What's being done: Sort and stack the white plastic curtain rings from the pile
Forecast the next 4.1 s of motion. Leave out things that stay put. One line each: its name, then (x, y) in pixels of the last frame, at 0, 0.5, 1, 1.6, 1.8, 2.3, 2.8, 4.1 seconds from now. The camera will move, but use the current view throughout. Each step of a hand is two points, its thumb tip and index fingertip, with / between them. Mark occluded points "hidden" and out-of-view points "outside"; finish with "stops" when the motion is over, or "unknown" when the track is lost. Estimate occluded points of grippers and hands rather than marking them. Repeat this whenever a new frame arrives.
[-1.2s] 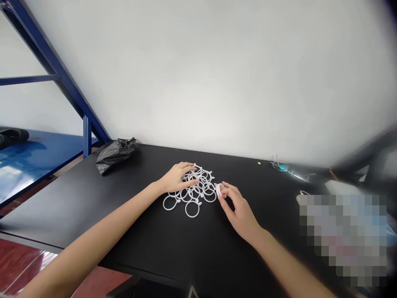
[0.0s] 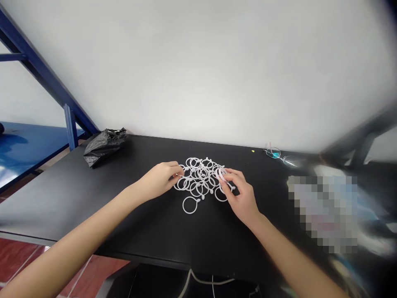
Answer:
bunch of white curtain rings: (182, 176) (185, 179) (186, 181) (197, 194) (196, 194) (183, 188) (193, 201) (191, 199)
left hand: (179, 176)/(182, 181) (180, 181)/(185, 179) (184, 177)/(191, 183) (207, 188)/(210, 178) (200, 183)/(201, 184) (193, 179)/(193, 179) (204, 193)/(206, 186) (211, 190)/(228, 202)
right hand: (223, 181)/(220, 183) (222, 182)/(220, 186) (217, 187)/(215, 190) (209, 198)/(207, 191) (211, 196)/(208, 191) (197, 213)/(195, 219) (206, 199)/(202, 199) (198, 217)/(195, 204)

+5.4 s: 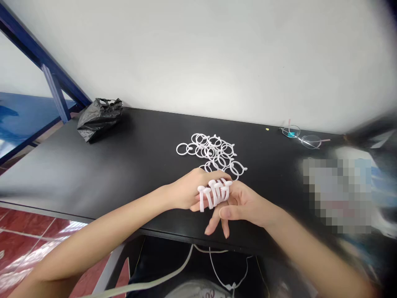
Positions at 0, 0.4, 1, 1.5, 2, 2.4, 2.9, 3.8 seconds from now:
bunch of white curtain rings: (214, 193) (213, 195) (214, 194) (216, 194) (212, 188) (212, 192) (215, 192) (153, 145)
left hand: (219, 202)/(231, 187) (216, 195)/(225, 189) (214, 193)/(219, 186) (225, 197)/(229, 182) (215, 186)/(208, 187) (216, 190)/(211, 191) (222, 183)/(223, 196) (150, 150)/(149, 149)
right hand: (216, 210)/(197, 208) (209, 189)/(195, 209) (203, 194)/(200, 207) (211, 199)/(206, 220) (215, 183)/(209, 207) (215, 199)/(202, 216) (210, 215)/(207, 222) (226, 169)/(220, 172)

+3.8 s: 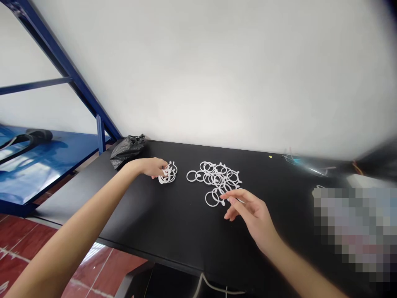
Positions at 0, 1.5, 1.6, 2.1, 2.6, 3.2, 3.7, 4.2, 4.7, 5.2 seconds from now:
bunch of white curtain rings: hidden (243, 198) (241, 200) (241, 193) (247, 187) (241, 190) (242, 185) (239, 195) (220, 213) (218, 216)
left hand: (165, 177)/(163, 176) (193, 174)/(193, 176) (198, 173)/(197, 176) (197, 177)/(201, 174) (193, 178)/(200, 179) (196, 186)/(201, 186) (201, 180)/(202, 180) (220, 197)/(209, 197) (227, 214)/(231, 189) (226, 206)/(229, 195)
right hand: (229, 196)/(224, 199) (234, 206)/(243, 203) (233, 210)/(240, 206) (233, 210)/(240, 203) (241, 193)/(246, 200) (240, 195)/(237, 198) (246, 193)/(243, 191) (238, 193)/(237, 186) (240, 200)/(231, 187) (233, 211)/(228, 211)

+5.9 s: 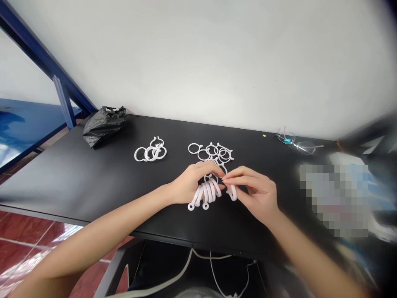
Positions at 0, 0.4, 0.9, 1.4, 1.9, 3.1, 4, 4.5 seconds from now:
bunch of white curtain rings: (208, 193) (208, 190) (199, 180) (205, 192) (211, 190) (215, 194) (217, 196) (218, 201)
left hand: (224, 189)/(225, 181) (220, 188)/(225, 174) (224, 178)/(232, 160) (230, 190)/(240, 174) (224, 182)/(231, 174) (217, 202)/(227, 185) (218, 202)/(215, 189) (214, 198)/(223, 190)
right hand: (229, 183)/(222, 185) (226, 188)/(222, 183) (218, 203)/(219, 175) (204, 213)/(209, 198) (205, 211)/(209, 203) (204, 203)/(205, 210) (205, 206)/(212, 214) (207, 215)/(202, 214)

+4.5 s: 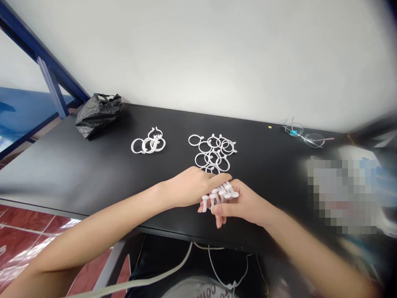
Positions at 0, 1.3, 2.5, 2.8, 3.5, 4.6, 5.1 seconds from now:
bunch of white curtain rings: (220, 195) (214, 191) (215, 185) (216, 180) (221, 181) (231, 181) (223, 184)
left hand: (216, 192)/(225, 184) (219, 190)/(223, 186) (217, 184)/(213, 190) (214, 184)/(215, 188) (215, 180)/(214, 173) (216, 182)/(222, 177) (217, 188)/(225, 180)
right hand: (208, 211)/(203, 210) (217, 194)/(204, 213) (223, 194)/(207, 214) (209, 200)/(206, 201) (210, 191)/(213, 205) (220, 187)/(217, 207) (216, 192)/(213, 208)

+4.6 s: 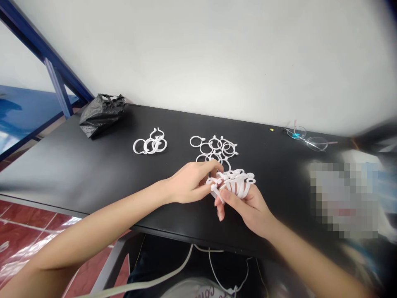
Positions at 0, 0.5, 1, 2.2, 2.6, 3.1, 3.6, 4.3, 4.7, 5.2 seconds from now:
bunch of white curtain rings: (231, 184) (223, 187) (191, 161) (142, 137) stops
small bunch of white curtain rings: hidden hidden hidden hidden hidden hidden (202, 164) (199, 168) (198, 163) (198, 154)
left hand: (217, 185)/(223, 179) (217, 191)/(225, 182) (186, 160)/(196, 155) (138, 135)/(146, 129) (131, 133)/(144, 125) (214, 172)/(213, 147) (201, 166)/(211, 162) (195, 167)/(199, 168) (193, 164)/(200, 164) (202, 152)/(206, 154)
right hand: (220, 189)/(217, 210) (217, 194)/(214, 211) (230, 175)/(227, 171) (237, 168)/(231, 171) (240, 164)/(233, 167) (223, 173)/(219, 158) (221, 176)/(218, 169) (224, 174)/(226, 177) (226, 170)/(230, 174) (224, 175)/(224, 174)

